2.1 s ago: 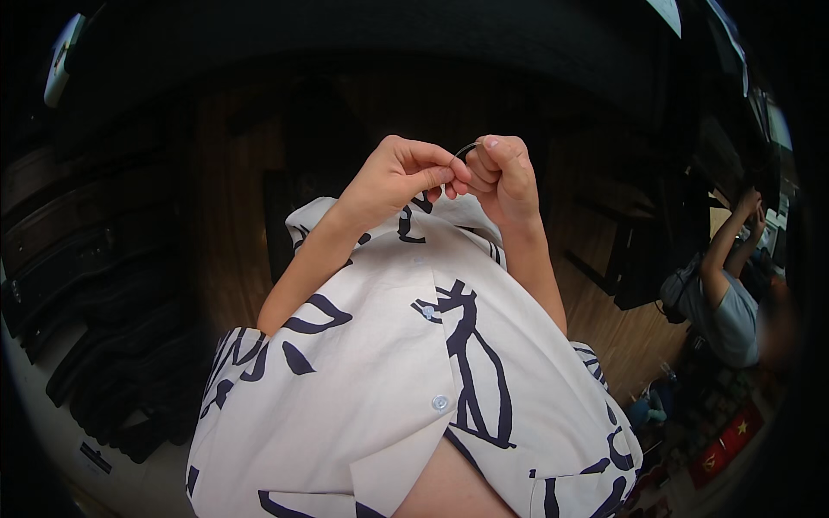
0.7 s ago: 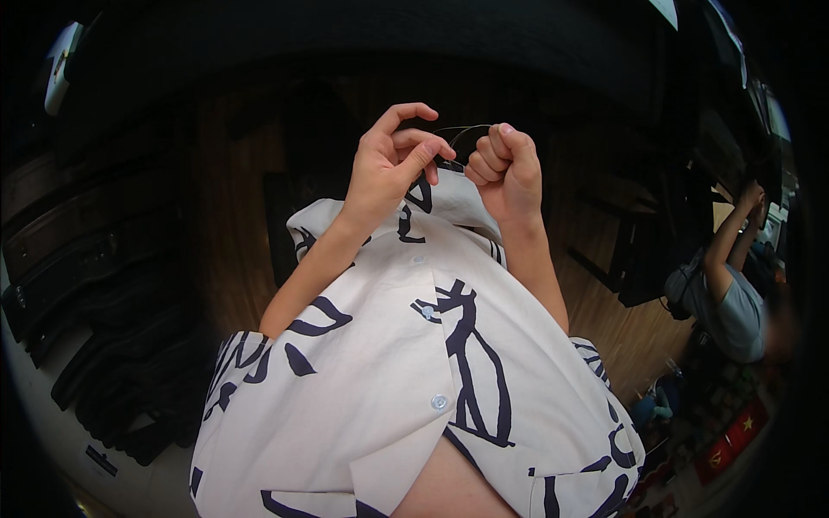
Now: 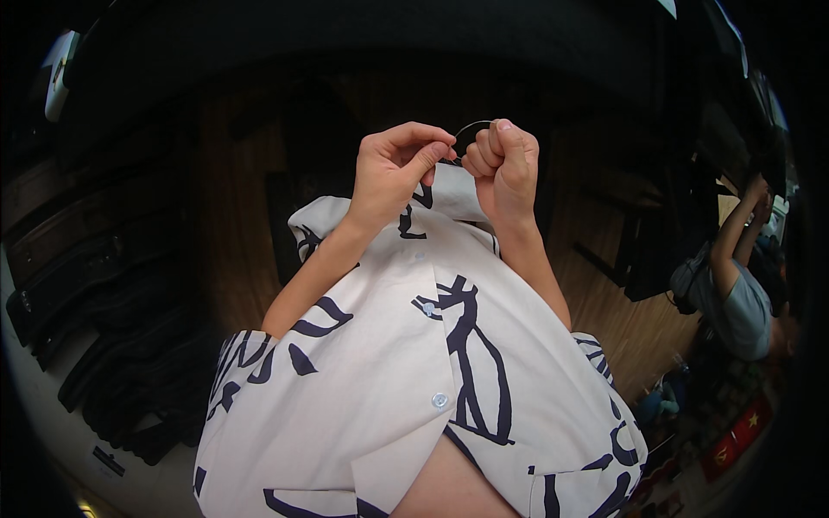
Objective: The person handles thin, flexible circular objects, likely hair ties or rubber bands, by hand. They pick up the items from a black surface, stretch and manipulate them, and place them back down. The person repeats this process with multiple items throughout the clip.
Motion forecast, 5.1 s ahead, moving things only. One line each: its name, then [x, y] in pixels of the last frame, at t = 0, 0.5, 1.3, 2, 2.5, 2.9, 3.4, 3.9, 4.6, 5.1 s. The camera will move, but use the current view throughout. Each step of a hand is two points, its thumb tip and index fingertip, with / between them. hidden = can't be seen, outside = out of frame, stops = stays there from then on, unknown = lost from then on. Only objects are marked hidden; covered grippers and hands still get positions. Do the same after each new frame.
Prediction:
thin guitar string: [474, 141] [472, 145] [475, 147] [480, 141] [475, 140] [461, 149] [474, 143] [478, 131] [458, 124] [451, 121]
left hand: [447, 147]/[453, 141] [454, 156]/[451, 141] [452, 160]/[457, 155] [449, 150]/[453, 140] [455, 151]/[458, 148] [452, 156]/[452, 150] [447, 154]/[451, 149] [446, 145]/[446, 138] [436, 135]/[440, 129] [420, 123]/[425, 121]
right hand: [502, 118]/[507, 163] [490, 132]/[489, 168] [497, 135]/[503, 171] [514, 117]/[524, 159] [508, 118]/[515, 161] [470, 144]/[477, 172] [508, 123]/[510, 167] [519, 108]/[526, 151] [500, 104]/[497, 142] [477, 117]/[467, 131]

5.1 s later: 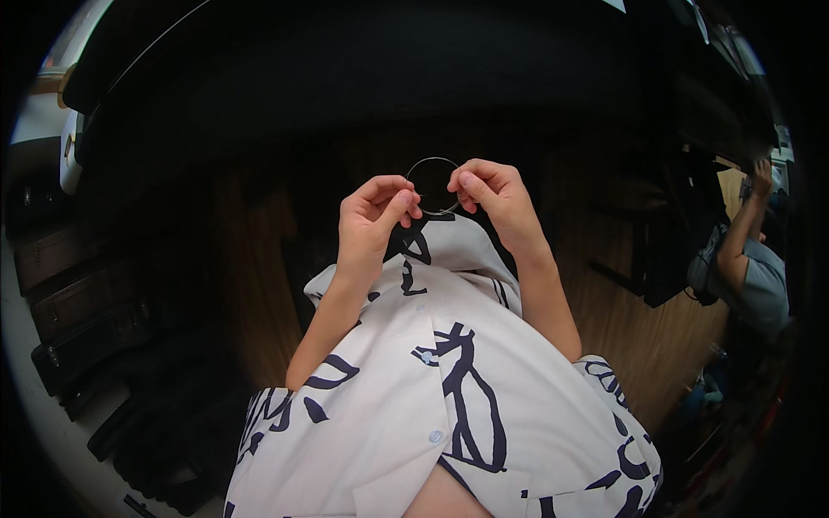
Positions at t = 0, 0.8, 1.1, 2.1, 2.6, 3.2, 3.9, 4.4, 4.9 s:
thin guitar string: [434, 185] [423, 207] [417, 193] [428, 220] [418, 217] [409, 195] outside outside outside
left hand: [407, 192]/[411, 188] [413, 207]/[414, 206] [401, 206]/[406, 200] [409, 266]/[423, 269] [402, 250]/[412, 248] [390, 220]/[402, 206] [373, 36]/[379, 31] [367, 35]/[375, 31] [360, 35]/[368, 29]
right hand: [457, 177]/[451, 191] [437, 205]/[432, 201] [432, 186]/[424, 182] [436, 201]/[428, 200] [428, 203]/[420, 206] [428, 191]/[417, 193] outside outside outside

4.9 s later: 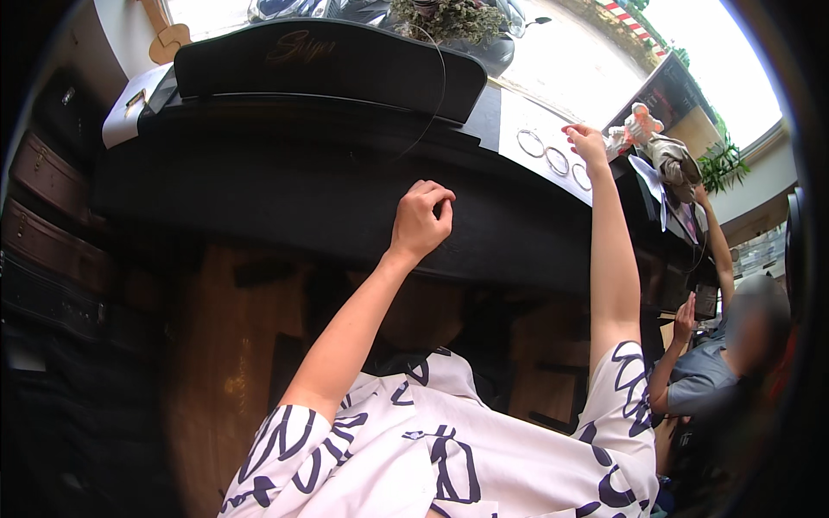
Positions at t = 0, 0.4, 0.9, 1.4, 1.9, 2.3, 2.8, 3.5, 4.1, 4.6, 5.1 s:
thin guitar string: [443, 84] [443, 84] [469, 229] [457, 216] [405, 190] [448, 214] [527, 268] [504, 327] [564, 309] [558, 358] [511, 335]
left hand: [444, 199]/[451, 197] [416, 187]/[387, 149] [454, 206]/[447, 212] [450, 206]/[458, 205] [464, 307]/[480, 311] [412, 326]/[419, 340] [446, 359]/[455, 369] [428, 337]/[427, 311] [458, 360]/[471, 352] [455, 366]/[455, 360] [450, 349]/[446, 346]
right hand: [567, 129]/[560, 130] [452, 209]/[454, 183] [466, 207]/[463, 200] [458, 221]/[453, 188] [458, 307]/[454, 313] [464, 419]/[458, 436] [529, 360]/[486, 378] [439, 430]/[430, 443] [444, 411]/[452, 431] [441, 374]/[433, 384] [468, 332]/[462, 334]

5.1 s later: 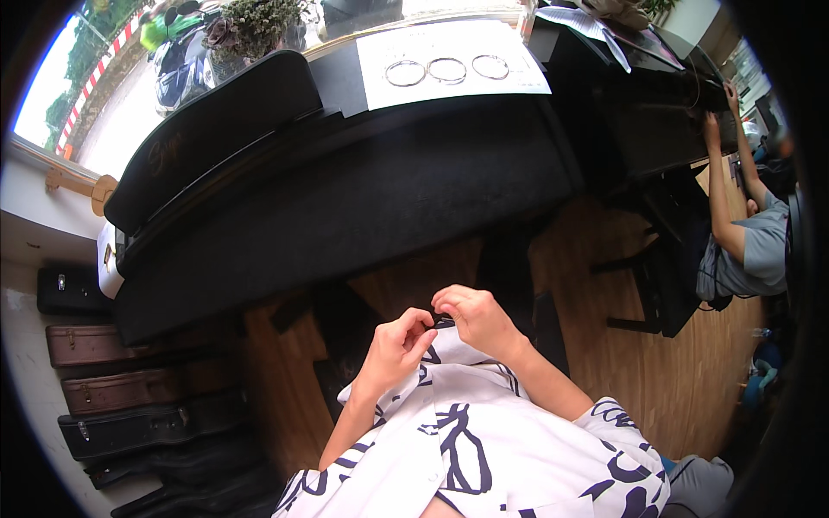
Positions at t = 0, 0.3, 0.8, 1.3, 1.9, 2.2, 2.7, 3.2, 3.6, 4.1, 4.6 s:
thin guitar string: [438, 319] [443, 313] [339, 319] [366, 274] [432, 304] [437, 306] [469, 296] [462, 294] [445, 319] [445, 316] [458, 303]
left hand: [433, 331]/[428, 330] [419, 333]/[418, 329] [418, 345]/[413, 340] [416, 337]/[420, 342] [397, 300]/[402, 305] [392, 295]/[394, 295] [442, 327]/[444, 323] [435, 335]/[433, 336] [434, 338]/[431, 335] [423, 315]/[425, 312] [437, 333]/[441, 328]
right hand: [445, 305]/[442, 309] [430, 332]/[441, 338] [423, 364]/[450, 368] [426, 369]/[441, 388] [467, 299]/[480, 336] [473, 309]/[483, 349] [459, 315]/[425, 317] [441, 315]/[441, 317] [436, 343]/[457, 350] [475, 314]/[489, 342] [447, 319]/[419, 324]

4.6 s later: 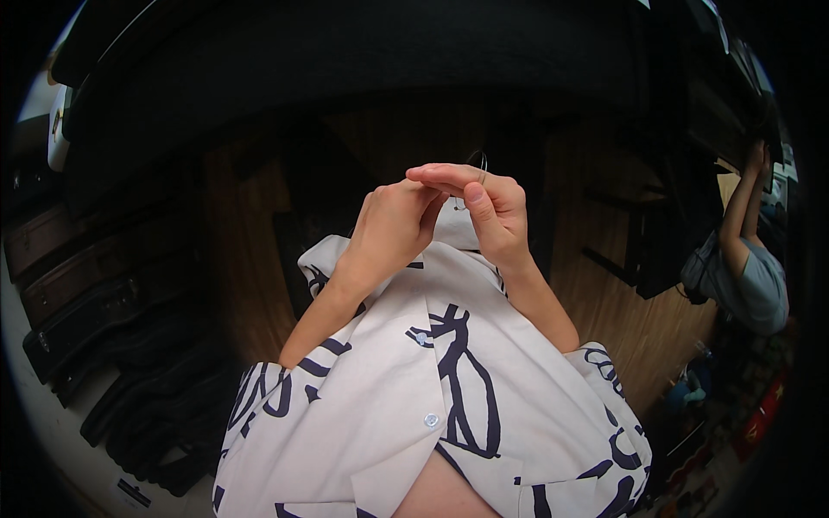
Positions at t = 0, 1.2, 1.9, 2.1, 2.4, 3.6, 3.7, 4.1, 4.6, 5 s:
thin guitar string: [479, 167] [453, 203] [452, 184] [453, 180] [452, 182] [446, 174] [447, 173] [452, 173] [463, 171] [473, 169]
left hand: [437, 199]/[443, 195] [446, 204]/[440, 214] [441, 169]/[425, 208] [442, 165]/[425, 203] [442, 165]/[420, 200] [411, 171]/[417, 161] [418, 177]/[425, 165] [442, 189]/[446, 184] [461, 203]/[458, 183] [442, 190]/[444, 176]
right hand: [469, 183]/[427, 180] [468, 213]/[491, 241] [469, 171]/[491, 210] [469, 166]/[491, 205] [466, 166]/[489, 202] [476, 160]/[499, 193] [478, 160]/[499, 193] [481, 157]/[497, 193] [491, 160]/[500, 199] [511, 149]/[517, 192]

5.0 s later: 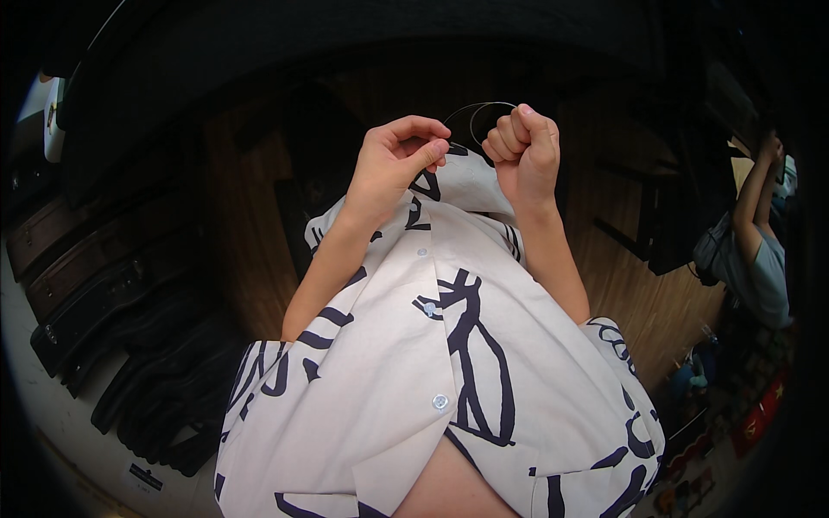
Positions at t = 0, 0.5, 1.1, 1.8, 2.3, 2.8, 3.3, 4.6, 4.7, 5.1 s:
thin guitar string: [481, 124] [455, 124] [460, 118] [454, 118] [433, 124] [441, 122] [444, 113] [462, 133] [463, 130] [460, 122]
left hand: [447, 146]/[449, 132] [418, 119]/[427, 114] [449, 131]/[456, 139] [424, 111]/[446, 119] [400, 104]/[416, 119] [416, 116]/[430, 119] [408, 111]/[413, 108] [453, 148]/[453, 138] [449, 142]/[443, 129] [442, 137]/[439, 129]
right hand: [521, 104]/[529, 149] [495, 105]/[513, 145] [492, 106]/[506, 146] [489, 96]/[489, 126] [464, 114]/[454, 125] [470, 112]/[461, 113] [473, 109]/[468, 108] [467, 117]/[471, 122] [470, 116]/[473, 119] [473, 113]/[475, 115]

